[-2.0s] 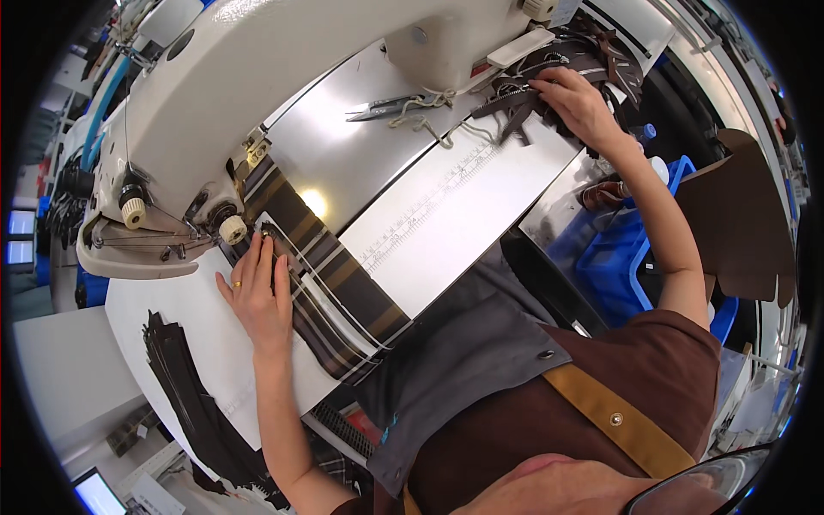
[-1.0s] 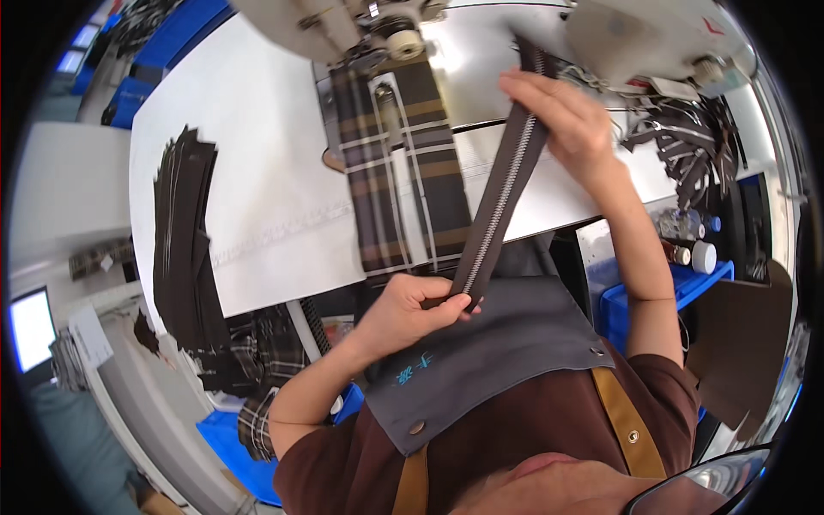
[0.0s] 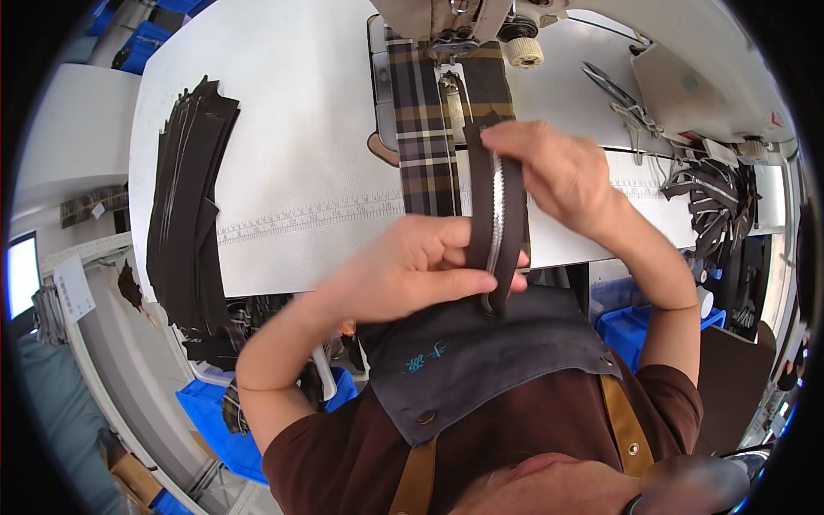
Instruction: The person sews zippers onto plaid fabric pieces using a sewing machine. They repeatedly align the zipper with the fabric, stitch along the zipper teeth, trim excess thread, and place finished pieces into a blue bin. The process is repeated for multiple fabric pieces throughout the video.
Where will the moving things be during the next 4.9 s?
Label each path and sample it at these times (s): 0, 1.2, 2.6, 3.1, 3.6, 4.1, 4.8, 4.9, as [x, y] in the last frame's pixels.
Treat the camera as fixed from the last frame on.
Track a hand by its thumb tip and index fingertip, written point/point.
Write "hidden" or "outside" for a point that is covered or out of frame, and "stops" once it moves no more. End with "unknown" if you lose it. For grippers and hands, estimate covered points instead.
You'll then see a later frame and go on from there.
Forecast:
plaid fabric panel: [451, 148] [463, 155] [460, 139] [456, 139] [457, 141] [462, 148] [469, 161] [470, 159]
brown zipper with metal teeth: [497, 212] [469, 172] [485, 168] [485, 172] [479, 172] [470, 177] stops
dark brown fabric strip: hidden hidden [184, 230] [170, 198] [265, 223] [349, 245] [419, 192] [419, 192]
left hand: [476, 275]/[498, 260] [413, 116]/[437, 93] [341, 152]/[342, 128] [158, 173]/[164, 163] [277, 212]/[274, 196] [326, 258]/[355, 206] [413, 126]/[447, 92] [415, 121]/[446, 93]
right hand: [506, 160]/[491, 138] [477, 120]/[465, 104] [484, 107]/[471, 82] [481, 107]/[471, 83] [474, 106]/[466, 83] [467, 112]/[461, 89] stops

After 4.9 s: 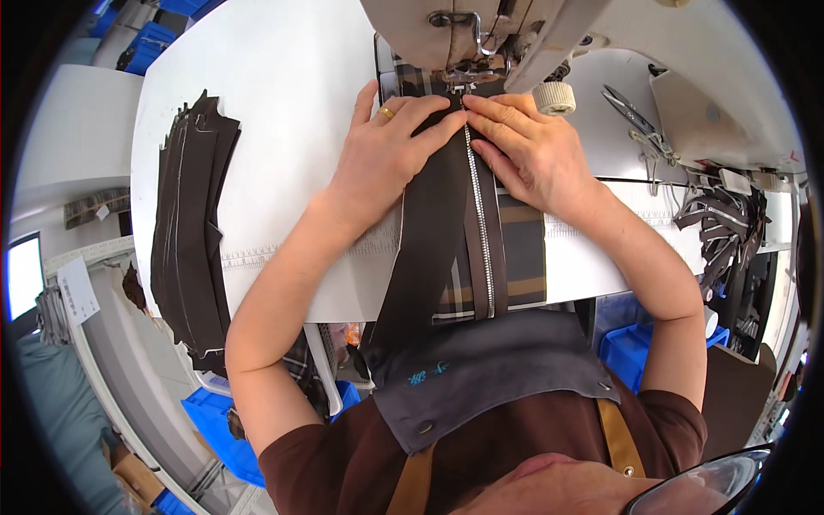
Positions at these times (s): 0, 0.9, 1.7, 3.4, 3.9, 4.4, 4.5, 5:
left hand: [424, 146]/[458, 117] [433, 157]/[457, 114] [433, 154]/[461, 121] [443, 159]/[451, 110] [431, 163]/[451, 111] [425, 159]/[457, 109] [426, 158]/[458, 110] [435, 159]/[463, 118]
right hand: [479, 143]/[472, 115] [480, 146]/[471, 112] [476, 144]/[471, 96] unknown

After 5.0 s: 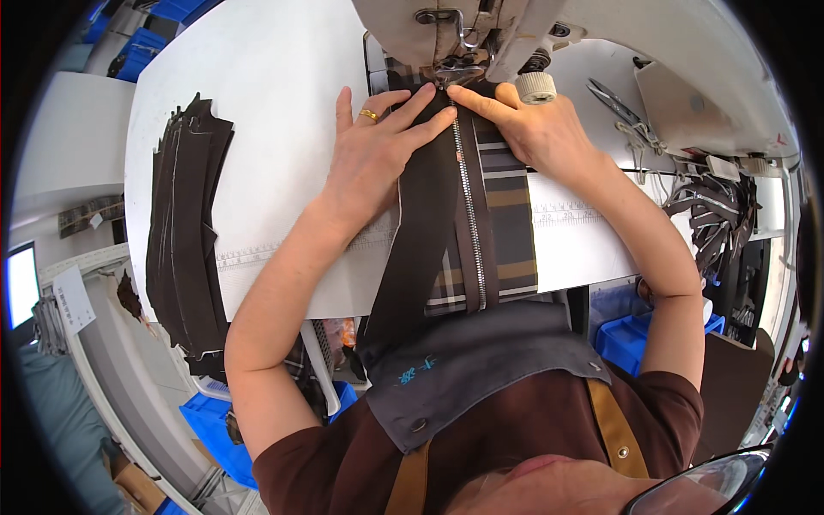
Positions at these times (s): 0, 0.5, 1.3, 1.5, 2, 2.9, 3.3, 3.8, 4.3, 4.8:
plaid fabric panel: [474, 183] [475, 183] [472, 178] [473, 180] [480, 205] [495, 204] [496, 205] [490, 216] [490, 216] [481, 216]
brown zipper with metal teeth: [469, 198] [468, 200] [469, 194] [468, 193] [474, 213] [488, 212] [488, 213] [480, 222] [480, 221] [472, 222]
dark brown fabric strip: [420, 216] [420, 216] [424, 215] [419, 211] [430, 219] [434, 219] stops
left hand: [425, 156]/[452, 115] [420, 155]/[450, 115] [415, 153]/[453, 116] [423, 148]/[448, 101] [424, 302]/[441, 273] [454, 304]/[455, 277] [450, 302]/[459, 275] [421, 300]/[457, 274] [434, 301]/[459, 274] [448, 302]/[457, 271]
right hand: [499, 117]/[458, 91] [497, 95]/[504, 90] [495, 122]/[467, 103] [492, 103]/[479, 90] [500, 304]/[481, 286] [493, 309]/[471, 291] [499, 306]/[473, 290] [498, 320]/[487, 313] [502, 325]/[489, 316] [490, 326]/[479, 318]

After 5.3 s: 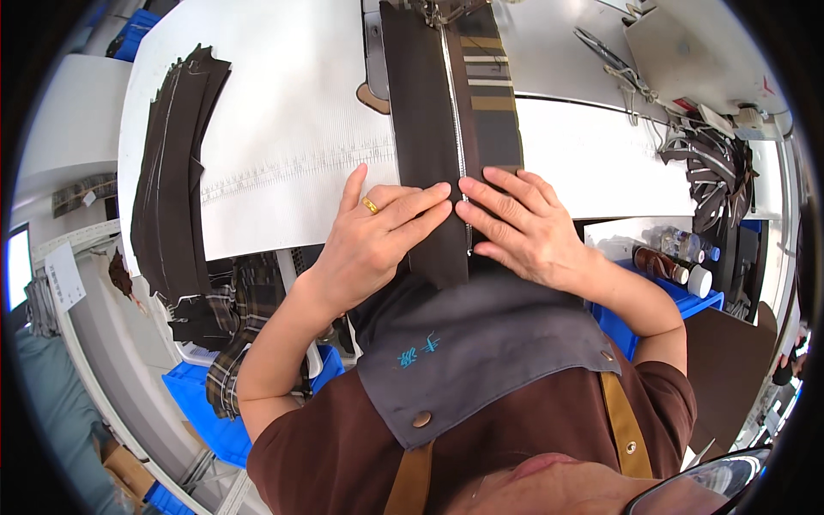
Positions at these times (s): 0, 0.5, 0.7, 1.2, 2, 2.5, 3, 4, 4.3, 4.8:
plaid fabric panel: [466, 131] [465, 126] [465, 125] [462, 120] [454, 83] [449, 53] [444, 68] [446, 76] stops
brown zipper with metal teeth: [460, 139] [459, 135] [457, 133] [457, 126] [450, 92] [446, 56] [443, 46] [445, 34] stops
dark brown fabric strip: [427, 142] [427, 144] [428, 144] [426, 132] [420, 101] [421, 62] [414, 42] [406, 16] stops
left hand: [399, 226]/[434, 206] [479, 104]/[486, 45] [472, 97]/[465, 47] [426, 92]/[421, 55] [425, 87]/[428, 54] [426, 79]/[429, 52] [436, 94]/[433, 48] [420, 56]/[432, 42] stops
right hand: [482, 247]/[461, 202] [475, 247]/[462, 212] [481, 248]/[462, 217] [490, 243]/[465, 218] [479, 208]/[459, 165] [475, 148]/[452, 108] [460, 94]/[443, 59] [489, 22]/[482, 35] [468, 22]/[455, 29] [466, 49]/[459, 30]

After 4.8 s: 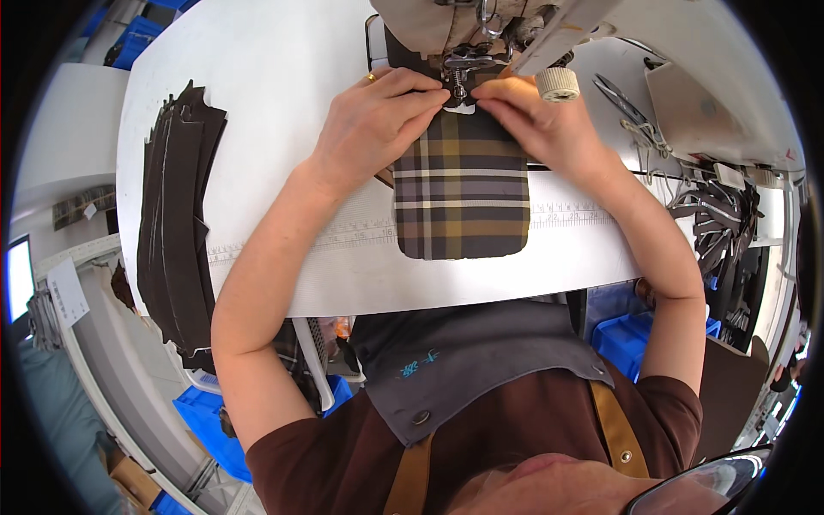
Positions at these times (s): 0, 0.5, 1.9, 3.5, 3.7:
left hand: [435, 106]/[444, 94] [438, 111]/[439, 90] [432, 81]/[432, 78] [422, 105]/[442, 93] [419, 99]/[438, 90]
right hand: [484, 105]/[478, 84] [464, 105]/[459, 93] [477, 206]/[461, 183] [496, 119]/[459, 101] [493, 111]/[458, 90]

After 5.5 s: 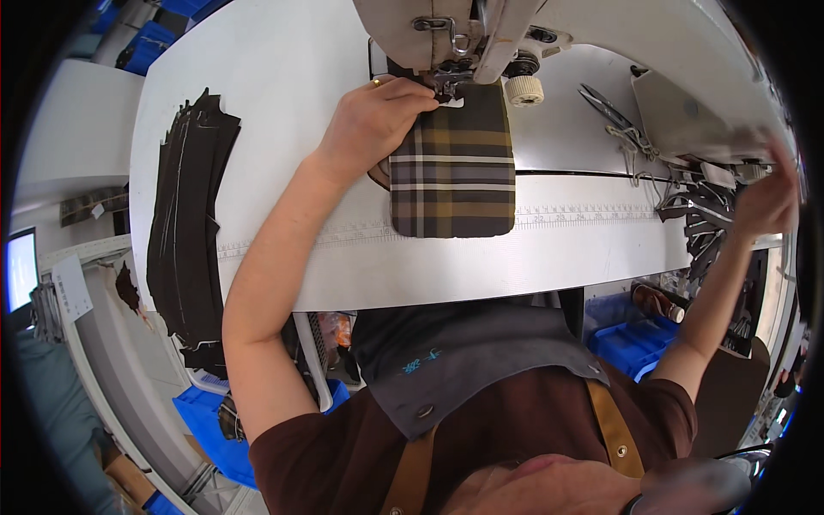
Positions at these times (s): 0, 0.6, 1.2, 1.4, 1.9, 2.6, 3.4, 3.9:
plaid fabric panel: [451, 129] [448, 127] [307, 156] [380, 206] [445, 193] stops
brown zipper with metal teeth: hidden hidden [250, 170] [366, 233] [450, 212] [463, 215] stops
dark brown fabric strip: [407, 70] [414, 80] [262, 202] [394, 247] [483, 218] [494, 215] stops
left hand: [414, 105]/[430, 99] [393, 25]/[393, 18] [203, 219]/[212, 194] [362, 375]/[396, 332] [461, 294]/[491, 249] [428, 138]/[462, 117] [437, 139]/[448, 112] [430, 141]/[438, 109]

